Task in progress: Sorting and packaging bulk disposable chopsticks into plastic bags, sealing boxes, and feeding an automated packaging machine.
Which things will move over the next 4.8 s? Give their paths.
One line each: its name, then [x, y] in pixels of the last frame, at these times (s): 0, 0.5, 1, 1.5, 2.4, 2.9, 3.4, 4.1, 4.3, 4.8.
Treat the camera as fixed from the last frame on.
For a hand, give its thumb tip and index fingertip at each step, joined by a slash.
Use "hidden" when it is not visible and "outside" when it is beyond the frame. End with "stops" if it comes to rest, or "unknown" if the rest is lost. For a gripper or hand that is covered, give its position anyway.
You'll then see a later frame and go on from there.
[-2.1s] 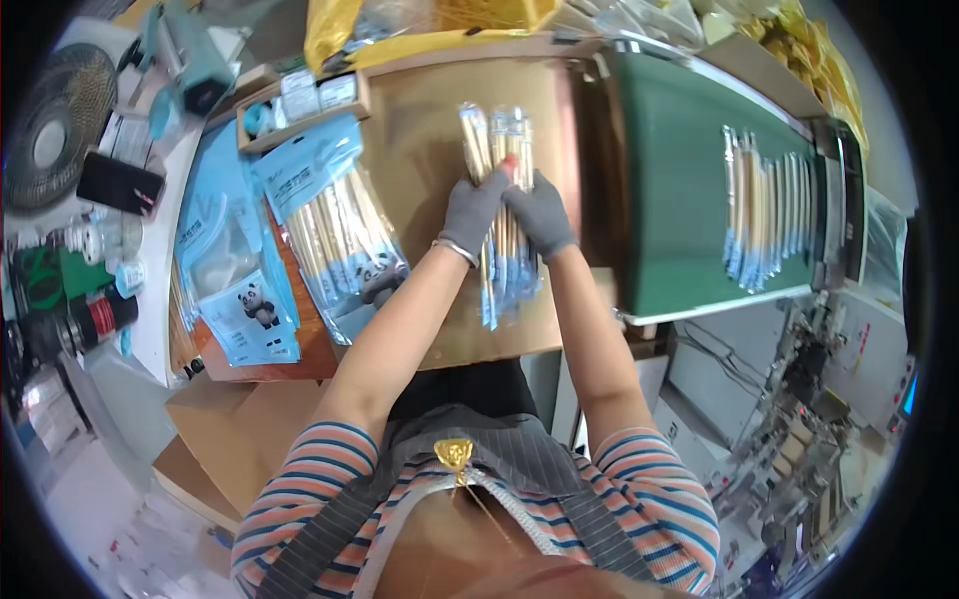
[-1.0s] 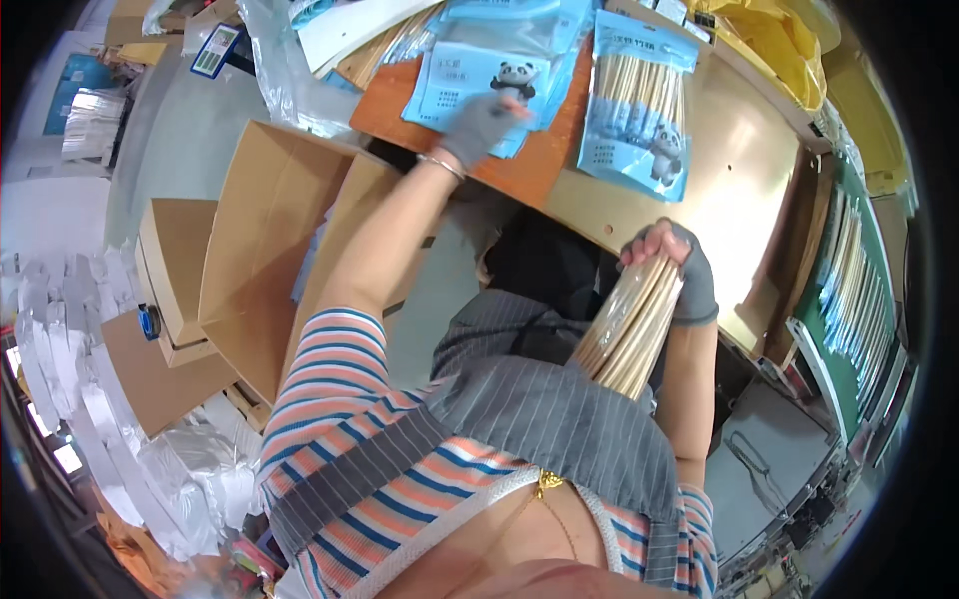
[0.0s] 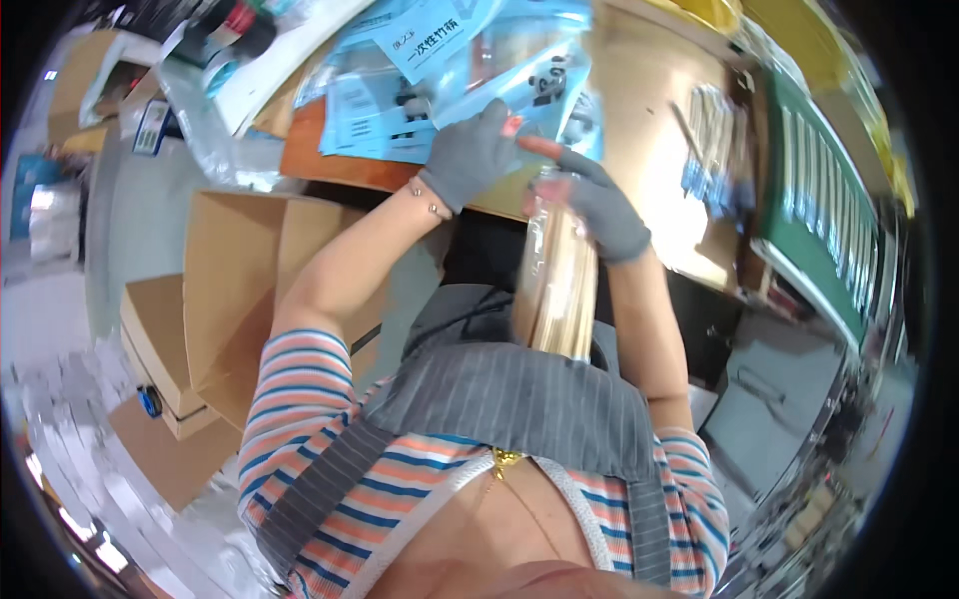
bundle of wrapped chopsticks: [556, 270] [590, 305] [634, 183] [549, 68] [443, 201] [266, 262] hidden hidden hidden hidden
blue panda plastic bag: [487, 63] [608, 229] [642, 115] [549, 69] [463, 184] [266, 273] [293, 250] hidden hidden hidden
filled panda bag of chopsticks: [581, 127] [581, 127] [581, 127] [546, 77] [446, 218] [294, 266] hidden hidden hidden hidden
bundle of wrapped chopsticks: [716, 150] [716, 150] [716, 150] [716, 150] [716, 150] [716, 150] [716, 150] [660, 123] stops
left hand: [512, 124]/[498, 119] [583, 304]/[583, 294] [624, 14]/[611, 5] [511, 126]/[522, 110] [411, 245]/[421, 201] [248, 279]/[267, 272] [224, 219]/[225, 209] [616, 116]/[607, 89] [619, 113]/[605, 87] [616, 97]/[597, 71]
right hand: [555, 185]/[532, 149] [608, 305]/[594, 298] [770, 78]/[760, 68] [607, 139]/[603, 132] [476, 220]/[482, 195] [396, 170]/[415, 155] [547, 184]/[562, 167] [682, 120]/[688, 123] [696, 169]/[710, 171] [632, 230]/[678, 215]

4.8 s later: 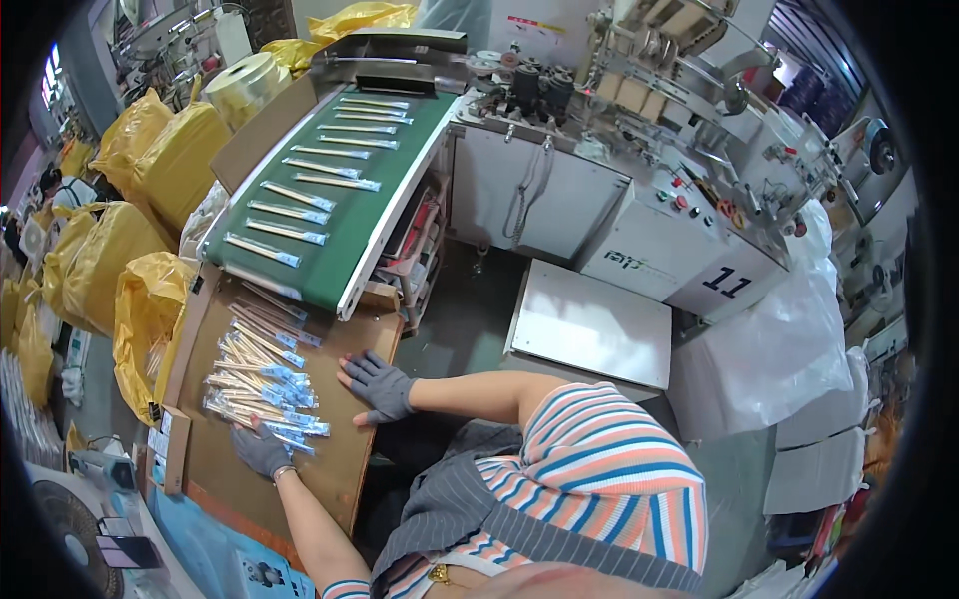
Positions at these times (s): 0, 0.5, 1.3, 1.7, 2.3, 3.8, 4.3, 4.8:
bundle of wrapped chopsticks: [262, 382] [262, 382] [273, 393] [275, 377] [224, 412] [384, 522] [399, 473] [214, 469]
blue panda plastic bag: [225, 557] [225, 557] [225, 557] [225, 557] [225, 557] [239, 543] [305, 494] [220, 454]
left hand: [251, 417]/[233, 423] [256, 423]/[237, 423] [266, 427]/[240, 428] [227, 408]/[244, 405] [246, 456]/[195, 438] [260, 548]/[261, 551] [379, 527]/[376, 528] [147, 487]/[158, 498]
right hand: [358, 421]/[342, 370] [346, 399]/[325, 360] [284, 252]/[281, 217] [236, 342]/[266, 323] [236, 457]/[194, 403] [311, 555]/[279, 542] [379, 481]/[376, 482] [163, 432]/[159, 432]

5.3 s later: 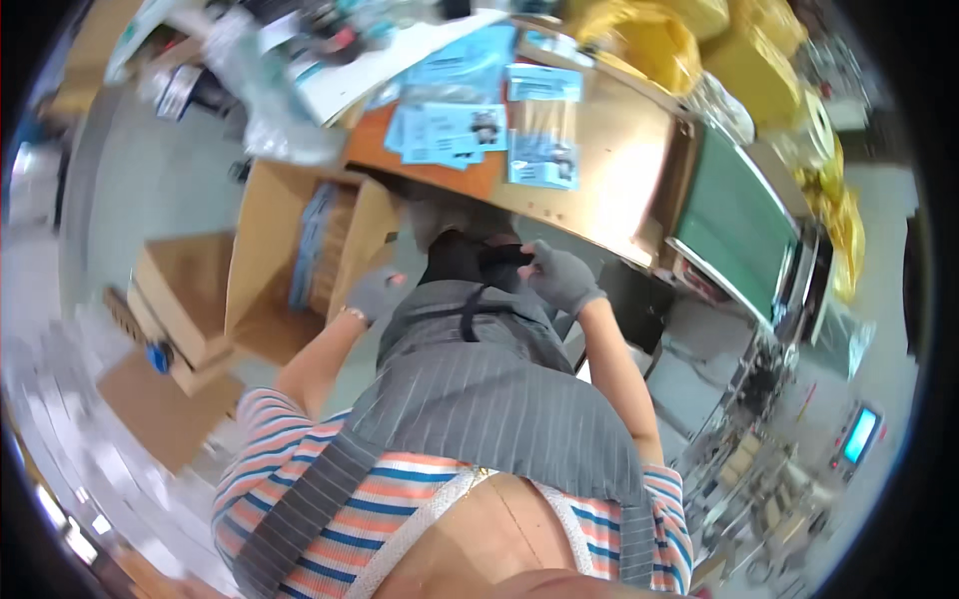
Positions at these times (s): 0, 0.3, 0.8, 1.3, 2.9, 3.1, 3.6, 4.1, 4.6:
blue tape dispenser: [159, 356] [159, 356] [159, 356] [158, 350] [99, 275] [121, 272] [127, 273] [127, 285] [152, 308]
left hand: [409, 280]/[403, 282] [365, 397]/[364, 397] [279, 459]/[283, 456] [190, 442]/[193, 438] [136, 234]/[140, 238] [171, 237]/[175, 240] [176, 255]/[180, 255] [144, 255]/[158, 261] [158, 261]/[150, 247]
right hand: [530, 270]/[532, 250] [546, 332]/[546, 319] [274, 403]/[278, 400] [176, 369]/[172, 348] [102, 288]/[119, 286] [126, 281]/[140, 281] [133, 282]/[145, 284] [134, 292]/[146, 293] [159, 317]/[168, 321]

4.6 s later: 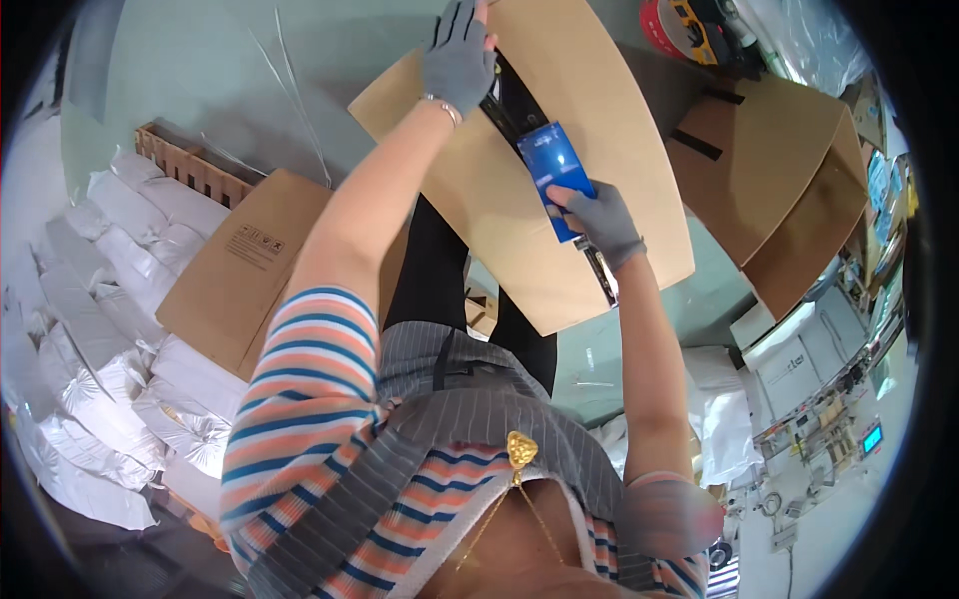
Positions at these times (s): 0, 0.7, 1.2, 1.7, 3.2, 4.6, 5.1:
blue tape dispenser: [557, 177] [633, 328] [598, 268] [608, 262] [731, 237] [687, 138] [693, 177]
cardboard box with black tape: [524, 165] [515, 183] [524, 180] [545, 165] [531, 154] [543, 152] [543, 152]
left hand: [507, 46]/[479, 3] [457, 34]/outside [601, 307]/[622, 269] [591, 285]/[617, 264] [380, 74]/[403, 74] [620, 85]/[607, 87] [669, 113]/[660, 98]
right hand: [552, 198]/[557, 206] [619, 338]/[617, 331] [583, 277]/[577, 261] [589, 240]/[589, 239] [705, 224]/[707, 246] [675, 159]/[656, 187] [651, 198]/[630, 214]

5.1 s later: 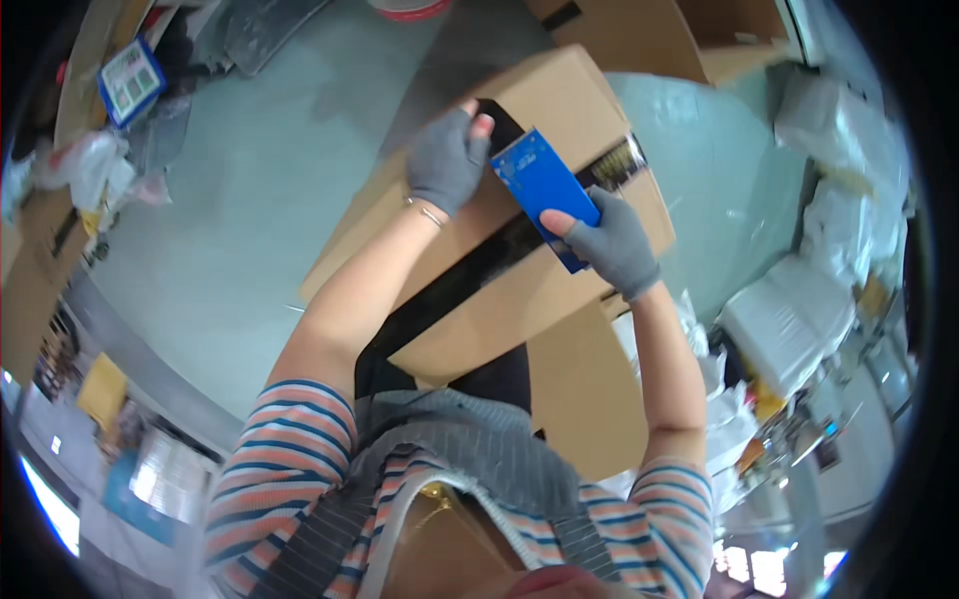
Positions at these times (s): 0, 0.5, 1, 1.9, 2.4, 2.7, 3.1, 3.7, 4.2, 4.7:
blue tape dispenser: [545, 195] [605, 329] [558, 245] [529, 355] [414, 343] [394, 262] [397, 264] [540, 374] [546, 324] [550, 281]
cardboard box with black tape: [494, 232] [484, 222] [488, 207] [493, 225] [493, 225] [493, 225] [493, 225] [484, 250] [461, 263] [473, 263]
left hand: [487, 122]/[473, 106] [452, 105]/[419, 90] [459, 103]/[435, 98] [523, 394]/[545, 341] [324, 143]/[332, 152] [386, 157]/[380, 159] [367, 217]/[369, 216] [313, 230]/[309, 223] [287, 216]/[288, 214] [278, 219]/[284, 209]
right hand: [558, 227]/[572, 233] [600, 335]/[598, 337] [555, 206]/[547, 214] [520, 403]/[536, 351] [410, 371]/[431, 360] [386, 277]/[405, 286] [390, 275]/[410, 280] [538, 389]/[541, 381] [491, 287]/[498, 283] [532, 268]/[518, 272]

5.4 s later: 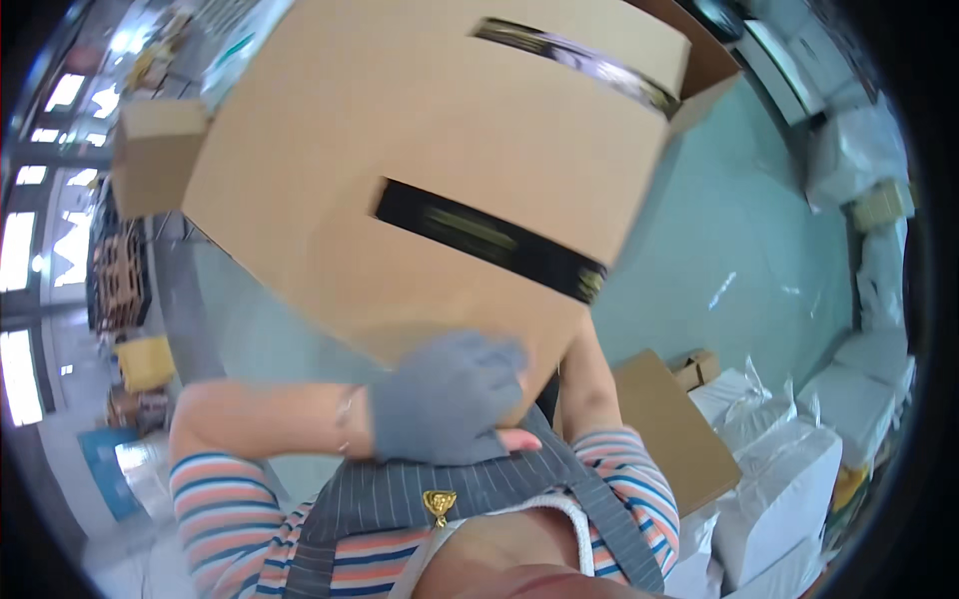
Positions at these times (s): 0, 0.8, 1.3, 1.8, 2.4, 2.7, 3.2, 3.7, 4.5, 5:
blue tape dispenser: [677, 352] [804, 451] hidden hidden hidden hidden hidden hidden hidden outside
cardboard box with black tape: [442, 180] [479, 146] [594, 221] stops
left hand: [512, 428]/[518, 329] [514, 185]/[501, 152] [556, 278]/[550, 283] [664, 57]/[652, 56] outside outside outside outside outside outside
right hand: [596, 255]/[582, 251] [770, 491]/[767, 487] [846, 352]/[852, 359] [808, 33]/[806, 18] outside outside outside outside outside outside

